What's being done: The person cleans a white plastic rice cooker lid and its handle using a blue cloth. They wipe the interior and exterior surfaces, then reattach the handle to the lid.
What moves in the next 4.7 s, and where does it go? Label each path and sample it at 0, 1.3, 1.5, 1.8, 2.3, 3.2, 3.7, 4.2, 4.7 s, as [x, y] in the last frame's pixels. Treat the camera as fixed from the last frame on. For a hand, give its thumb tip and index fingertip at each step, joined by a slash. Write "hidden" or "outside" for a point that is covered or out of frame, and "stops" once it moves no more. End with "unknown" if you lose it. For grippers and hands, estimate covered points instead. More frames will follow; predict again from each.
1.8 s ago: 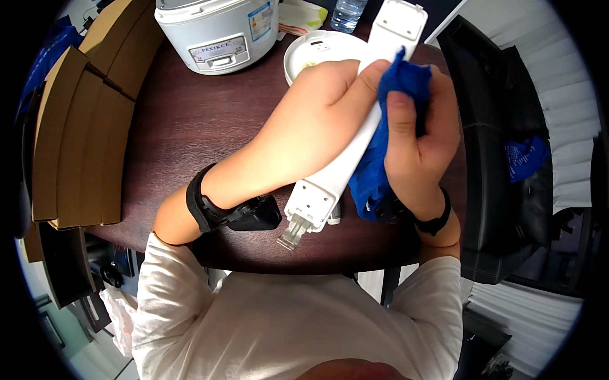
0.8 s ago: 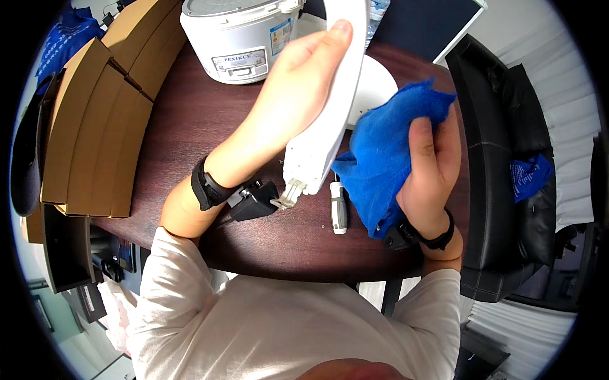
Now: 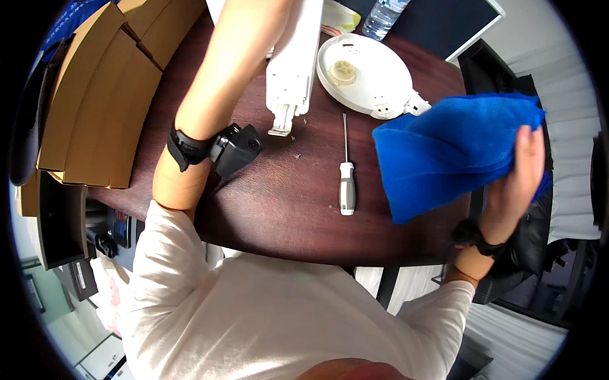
white plastic lid handle: [297, 43] [277, 60] [269, 62] [272, 61] [397, 119] [481, 84] [506, 96] [496, 66] [398, 150]
blue cloth: [447, 152] [419, 163] [412, 160] stops
round white rice cooker lid: [365, 76] [365, 76] [365, 76] [365, 76] [365, 76] [378, 75] [420, 45] [371, 25] [307, 63]
left hand: outside [284, 32]/[277, 40] [270, 37]/[269, 46] [277, 43]/[275, 40] [377, 95]/[394, 85] [323, 95]/[365, 82] [376, 57]/[391, 41] outside outside
right hand: [527, 125]/[520, 105] [402, 149]/[405, 131] [399, 136]/[402, 118] [386, 115]/[383, 113] [413, 45]/[377, 68] [507, 56]/[498, 59] [534, 74]/[524, 80] [475, 81]/[478, 71] [371, 182]/[409, 143]

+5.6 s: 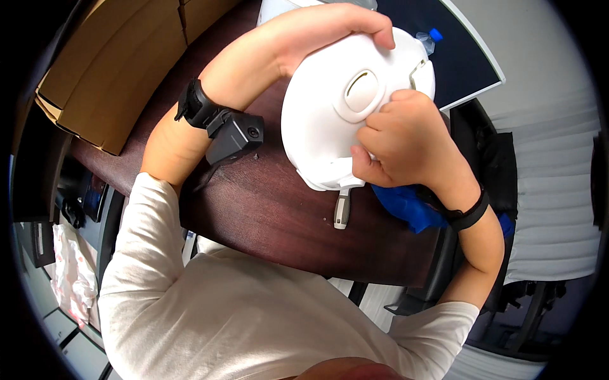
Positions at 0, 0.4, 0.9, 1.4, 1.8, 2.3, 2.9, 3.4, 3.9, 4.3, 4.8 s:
white plastic lid handle: [357, 166] [426, 87] [471, 83] [496, 108] [501, 126] [458, 133] [447, 141] [442, 117] [410, 61] [407, 72] [416, 64]
round white rice cooker lid: [352, 106] [372, 70] [446, 40] [514, 59] [553, 100] [527, 90] [497, 102] [474, 87] [413, 53] [413, 62] [422, 63]
left hand: [386, 42]/[390, 53] [375, 7]/[389, 14] [409, 76]/[428, 17] [394, 133]/[440, 62] [395, 164]/[438, 102] [424, 171]/[454, 69] [414, 151]/[401, 90] [420, 128]/[399, 84] [403, 15]/[387, 11] [382, 5]/[376, 8] [383, 0]/[376, 5]
right hand: [367, 147]/[384, 146] [395, 99]/[430, 67] [482, 85]/[440, 76] [510, 135]/[453, 106] [508, 150]/[454, 100] [433, 156]/[429, 116] [466, 172]/[526, 97] [503, 90]/[480, 74] [433, 132]/[451, 112] [449, 125]/[420, 98] [450, 122]/[442, 98]

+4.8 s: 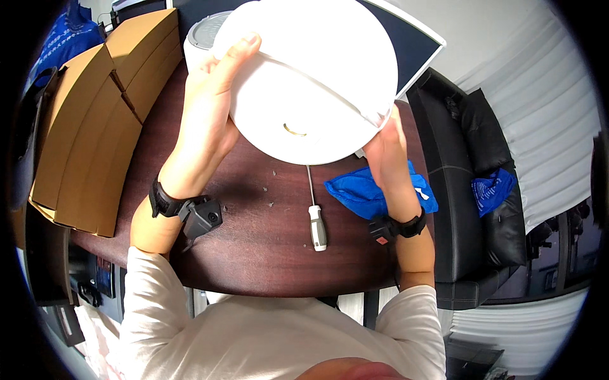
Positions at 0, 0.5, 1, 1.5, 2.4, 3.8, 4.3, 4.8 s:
white plastic lid handle: [324, 76] [322, 73] [325, 72] [315, 60] [315, 67] [328, 123] [327, 122] [325, 118]
round white rice cooker lid: [312, 79] [312, 82] [316, 86] [307, 78] [309, 85] [333, 111] [330, 107] [330, 104]
left hand: [254, 39]/[264, 40] [241, 42]/[253, 40] [237, 37]/[257, 37] [231, 30]/[248, 30] [241, 35]/[252, 37] [273, 52]/[273, 58] [276, 59]/[265, 66] [277, 69]/[259, 68]
right hand: [382, 116]/[374, 93] [372, 124]/[376, 93] [404, 142]/[392, 126] [484, 206]/[477, 215] [439, 189]/[438, 189] [380, 165]/[393, 126] [368, 177]/[389, 126] [361, 191]/[389, 127]

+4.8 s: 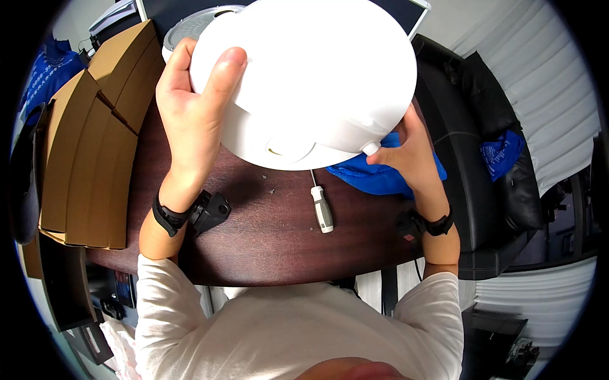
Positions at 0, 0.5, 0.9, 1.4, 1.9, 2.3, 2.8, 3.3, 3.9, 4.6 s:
white plastic lid handle: [304, 95] [292, 106] [305, 124] [274, 154] hidden hidden hidden hidden hidden hidden
round white rice cooker lid: [312, 81] [301, 83] [316, 87] [284, 127] [246, 135] [241, 146] [235, 159] [270, 144] stops
grey and white screwdriver: [319, 199] [319, 199] [319, 199] [319, 199] [319, 199] [319, 199] [325, 197] [326, 184] [323, 177] [317, 162]
left hand: [240, 54]/[226, 57] [259, 76]/[231, 66] [298, 132]/[254, 98] [258, 159]/[234, 149] [219, 167]/[208, 154] [216, 179]/[210, 163] [213, 186]/[202, 159] [236, 237]/[202, 197] [290, 205]/[262, 168] [337, 195]/[340, 188]
right hand: [357, 165]/[379, 95] [353, 154]/[380, 91] [353, 120]/[377, 67] [340, 135]/[346, 127] [296, 148]/[303, 123] [320, 216]/[348, 197] [329, 211]/[344, 208] [329, 194]/[337, 207] [325, 184]/[332, 199] [319, 167]/[329, 183]

